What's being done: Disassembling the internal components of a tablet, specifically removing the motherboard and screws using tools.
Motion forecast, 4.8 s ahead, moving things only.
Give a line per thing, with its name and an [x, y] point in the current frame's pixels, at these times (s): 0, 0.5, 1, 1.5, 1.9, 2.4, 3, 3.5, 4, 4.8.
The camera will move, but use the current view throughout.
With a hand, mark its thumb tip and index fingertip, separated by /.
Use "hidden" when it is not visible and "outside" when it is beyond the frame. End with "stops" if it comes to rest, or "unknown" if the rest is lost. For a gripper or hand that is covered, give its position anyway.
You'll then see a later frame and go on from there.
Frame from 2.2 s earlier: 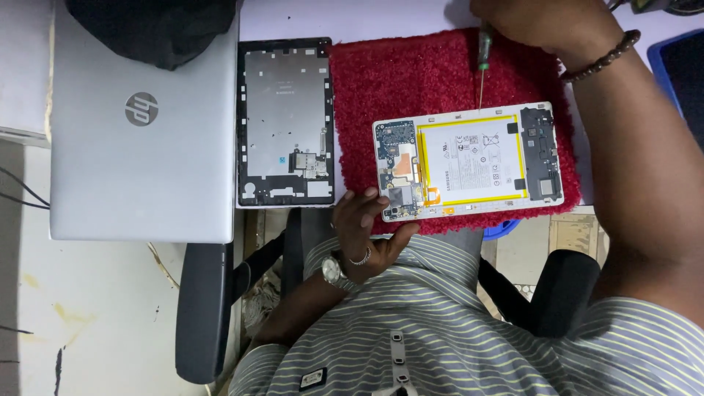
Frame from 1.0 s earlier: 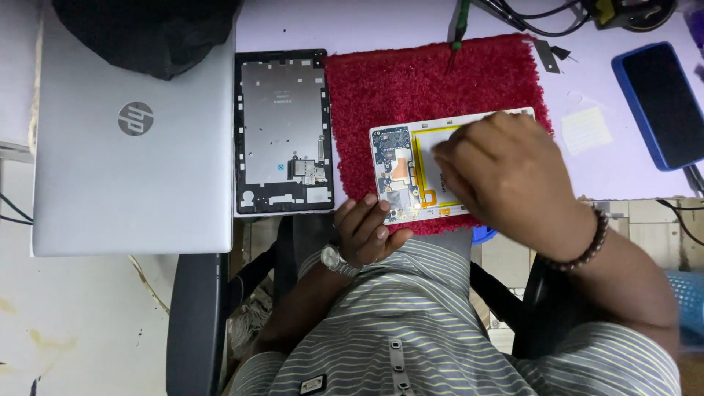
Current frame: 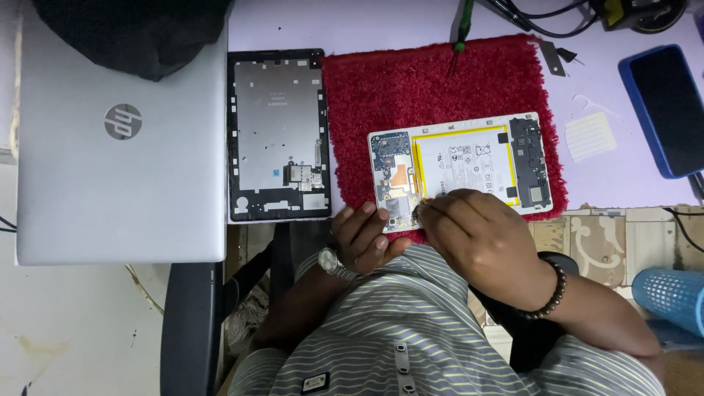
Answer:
right hand: [420, 216]/[426, 218] [420, 218]/[425, 220] [421, 221]/[421, 219] [433, 223]/[425, 210] [433, 223]/[423, 213] [423, 223]/[422, 225] [416, 191]/[426, 188] [428, 198]/[425, 192] [422, 195]/[425, 198] [434, 184]/[415, 161]

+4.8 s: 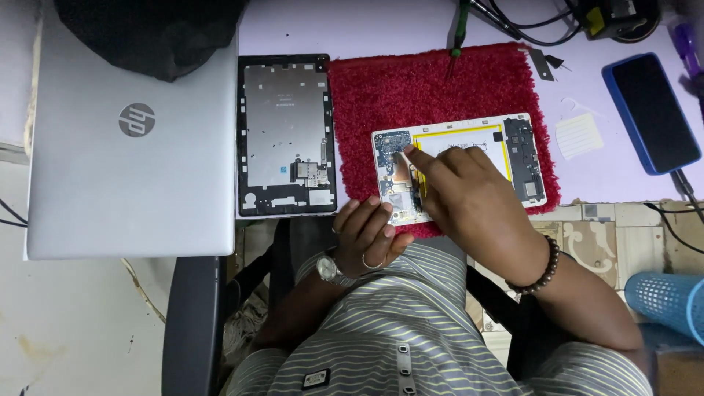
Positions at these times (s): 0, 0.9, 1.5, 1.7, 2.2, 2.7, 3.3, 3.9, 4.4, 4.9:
left hand: [411, 240]/[393, 230] [408, 233]/[395, 224] [407, 235]/[394, 225] [408, 234]/[393, 226] [408, 235]/[386, 227] [411, 233]/[386, 228] [408, 235]/[367, 238] [410, 233]/[376, 232] [408, 235]/[382, 230] [406, 237]/[385, 227]
right hand: [433, 181]/[414, 158] [424, 173]/[414, 176] [420, 175]/[414, 176] [421, 173]/[415, 174] [426, 176]/[419, 174] [443, 162]/[428, 146] [413, 220]/[409, 211] [450, 171]/[412, 156] [439, 194]/[419, 187] [417, 179]/[401, 169]

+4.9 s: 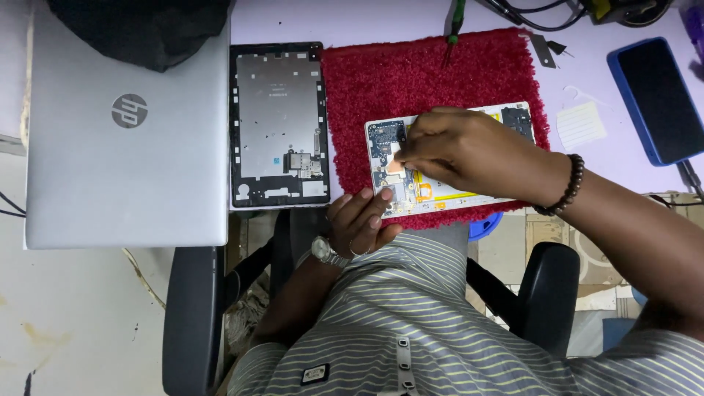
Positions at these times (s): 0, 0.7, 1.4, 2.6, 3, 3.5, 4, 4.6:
opened white tablet with battery: [452, 161] [454, 162] [454, 160] [461, 162] [461, 162] [459, 163] [457, 178] [460, 177]
flat metal pry blade: [542, 51] [542, 51] [542, 51] [558, 95] [561, 161] [597, 201] [511, 177] [560, 128]
blue motherboard: [389, 166] [390, 168] [389, 168] [395, 167] [396, 168] [393, 171] [400, 198] [399, 199]
left hand: [402, 229]/[379, 219] [400, 230]/[379, 220] [398, 232]/[383, 221] [402, 230]/[382, 219] [410, 223]/[383, 215] [405, 219]/[388, 221] [426, 252]/[403, 258] [382, 258]/[386, 229]
right hand: [411, 170]/[395, 160] [399, 170]/[418, 166] [412, 217]/[417, 207] [558, 123]/[562, 110] [575, 196]/[564, 181] [609, 204]/[618, 213] [535, 189]/[545, 178] [561, 131]/[580, 124]

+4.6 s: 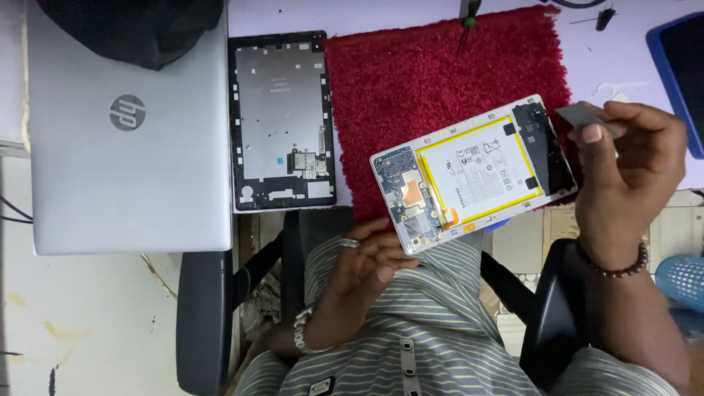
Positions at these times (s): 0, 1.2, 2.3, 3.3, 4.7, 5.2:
opened white tablet with battery: [473, 174] [515, 178] [478, 139] [434, 115] [423, 105] [425, 106]
flat metal pry blade: [586, 119] [614, 175] [589, 146] [431, 201] [418, 200] [422, 202]
blue motherboard: [407, 198] hidden [402, 163] [368, 155] [355, 161] [358, 159]
left hand: [389, 262]/[393, 229] [418, 201]/[424, 181] [367, 170]/[378, 135] [326, 133]/[384, 96] [306, 154]/[352, 107] [310, 149]/[368, 104]
right hand: [587, 122]/[609, 113] [618, 182]/[636, 169] [599, 153]/[608, 141] [439, 211]/[439, 195] [429, 212]/[428, 204] [436, 205]/[431, 198]

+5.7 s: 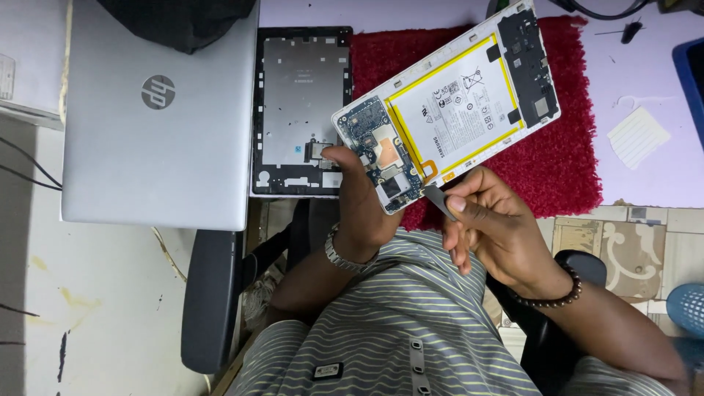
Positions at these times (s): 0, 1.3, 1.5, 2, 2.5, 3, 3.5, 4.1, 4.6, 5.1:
opened white tablet with battery: [445, 107] [444, 122] stops
green and black screwdriver: hidden hidden hidden [481, 197] [458, 223] [466, 204] [455, 200] [458, 201] [459, 203] [470, 189]
flat metal pry blade: [439, 200] [554, 125] stops
blue motherboard: [380, 153] [388, 154] stops
left hand: [350, 151]/[367, 111] [345, 138]/[392, 100] [369, 143]/[394, 103] [401, 146]/[391, 104] [400, 146]/[389, 109] [331, 143]/[385, 99] [332, 142]/[383, 98] stops
right hand: [457, 201]/[449, 195] [497, 8]/[508, 7] unknown

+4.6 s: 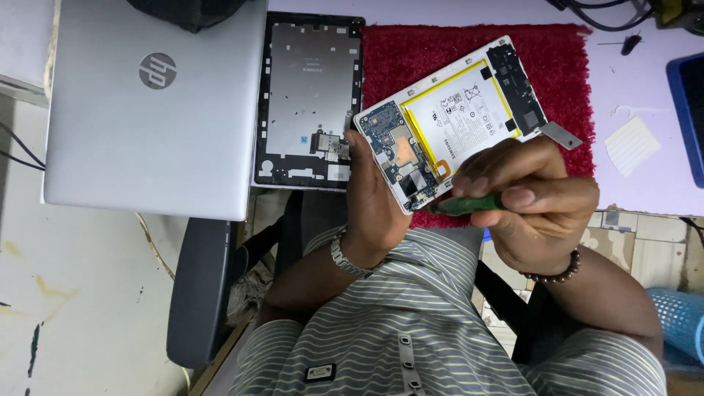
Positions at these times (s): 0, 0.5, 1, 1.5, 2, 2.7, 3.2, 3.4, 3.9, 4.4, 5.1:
green and black screwdriver: [471, 205] [482, 191] [506, 173] [543, 115] [503, 123] [576, 148] [577, 143] [541, 158] [520, 163] [516, 160] [533, 151]
blue motherboard: [396, 154] [397, 155] [403, 161] [404, 166] [406, 171] [396, 165] stops
left hand: [346, 140]/[389, 97] [347, 139]/[391, 96] [363, 152]/[384, 105] [404, 170]/[357, 115] [420, 186]/[419, 148] [287, 135]/[302, 120] [381, 164]/[364, 147] [432, 225]/[410, 200] [423, 216]/[408, 208] [425, 218]/[406, 205] [419, 213]/[403, 207]
right hand: [482, 214]/[521, 197] [493, 200]/[536, 180] [524, 178]/[577, 155] [575, 108]/[643, 66] [524, 121]/[583, 75] [604, 145]/[633, 115] [610, 130]/[660, 110] [569, 149]/[618, 131] [544, 156]/[587, 134] [540, 148]/[584, 132] [557, 133]/[600, 116]

